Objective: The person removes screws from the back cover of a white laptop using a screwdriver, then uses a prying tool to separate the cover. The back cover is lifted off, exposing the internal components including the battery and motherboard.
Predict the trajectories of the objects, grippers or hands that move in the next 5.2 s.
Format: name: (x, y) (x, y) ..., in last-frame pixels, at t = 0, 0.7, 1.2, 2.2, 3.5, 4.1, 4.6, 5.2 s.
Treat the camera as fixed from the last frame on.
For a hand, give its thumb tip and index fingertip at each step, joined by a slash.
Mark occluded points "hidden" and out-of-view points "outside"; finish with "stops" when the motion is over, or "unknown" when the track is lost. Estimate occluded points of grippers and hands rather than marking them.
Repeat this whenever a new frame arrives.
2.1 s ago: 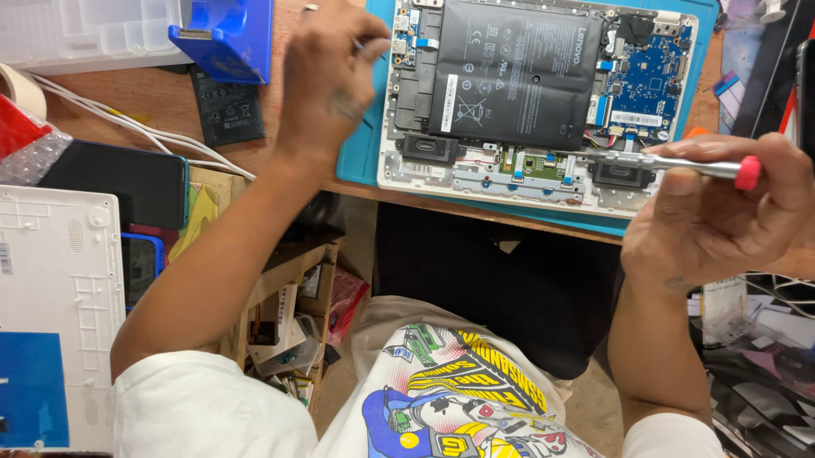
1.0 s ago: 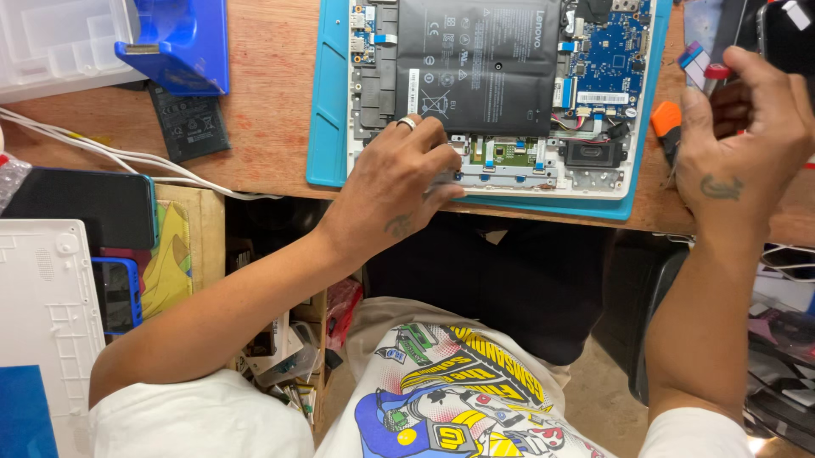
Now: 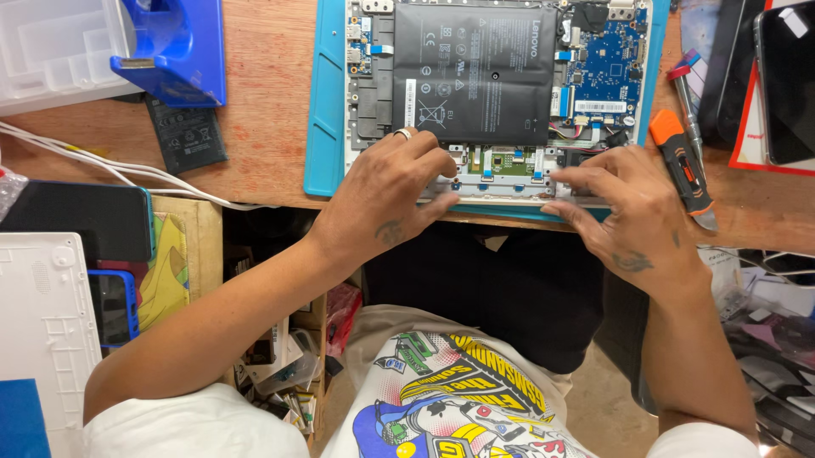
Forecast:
silver metal touchpad bracket: (502, 188) (500, 187) (487, 181) (485, 184) (483, 186) (483, 184) (484, 184) (490, 184)
left hand: (454, 199)/(446, 175) (456, 208)/(449, 175) (391, 182)/(385, 159) (422, 191)/(404, 174) (425, 186)/(412, 179) (427, 186)/(411, 178) (439, 196)/(422, 176) (461, 197)/(437, 179)
right hand: (547, 208)/(558, 175) (550, 206)/(566, 178) (555, 194)/(565, 175) (547, 195)/(563, 172) (550, 194)/(559, 181) (547, 194)/(559, 183) (552, 193)/(563, 185) (550, 194)/(570, 186)

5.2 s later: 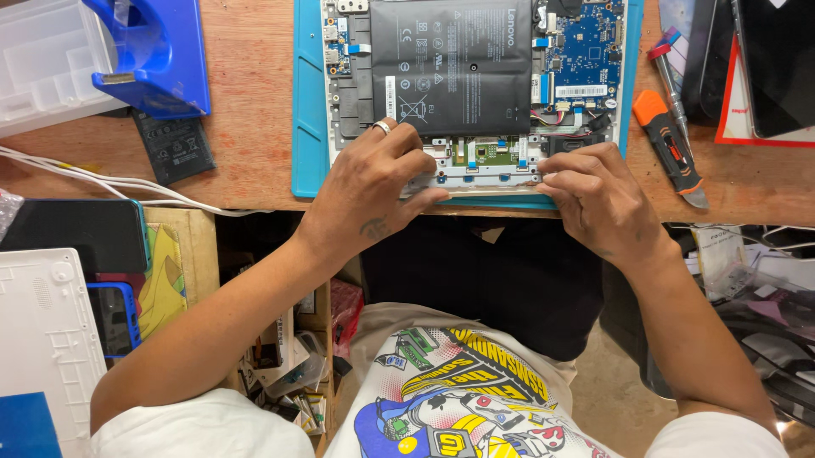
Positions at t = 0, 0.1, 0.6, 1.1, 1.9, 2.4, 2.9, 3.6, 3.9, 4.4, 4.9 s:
left hand: (448, 193)/(423, 176) (448, 192)/(423, 175) (445, 188)/(421, 177) (445, 188)/(427, 171) (448, 187)/(438, 170) (446, 187)/(439, 165) (446, 188)/(434, 162) (419, 187)/(398, 178) (418, 187)/(401, 172) (423, 190)/(402, 168) (424, 184)/(402, 168)

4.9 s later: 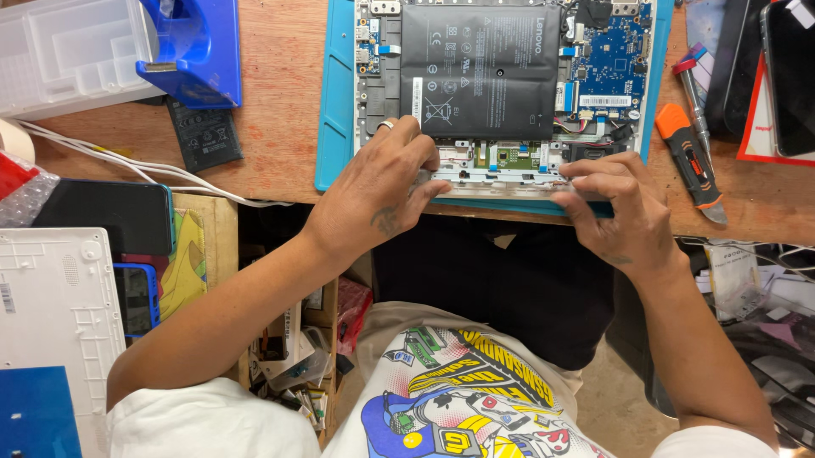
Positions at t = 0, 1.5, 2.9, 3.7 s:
right hand: (554, 190)/(587, 180) (523, 176)/(530, 164) (498, 183)/(503, 172) (504, 173)/(487, 164)

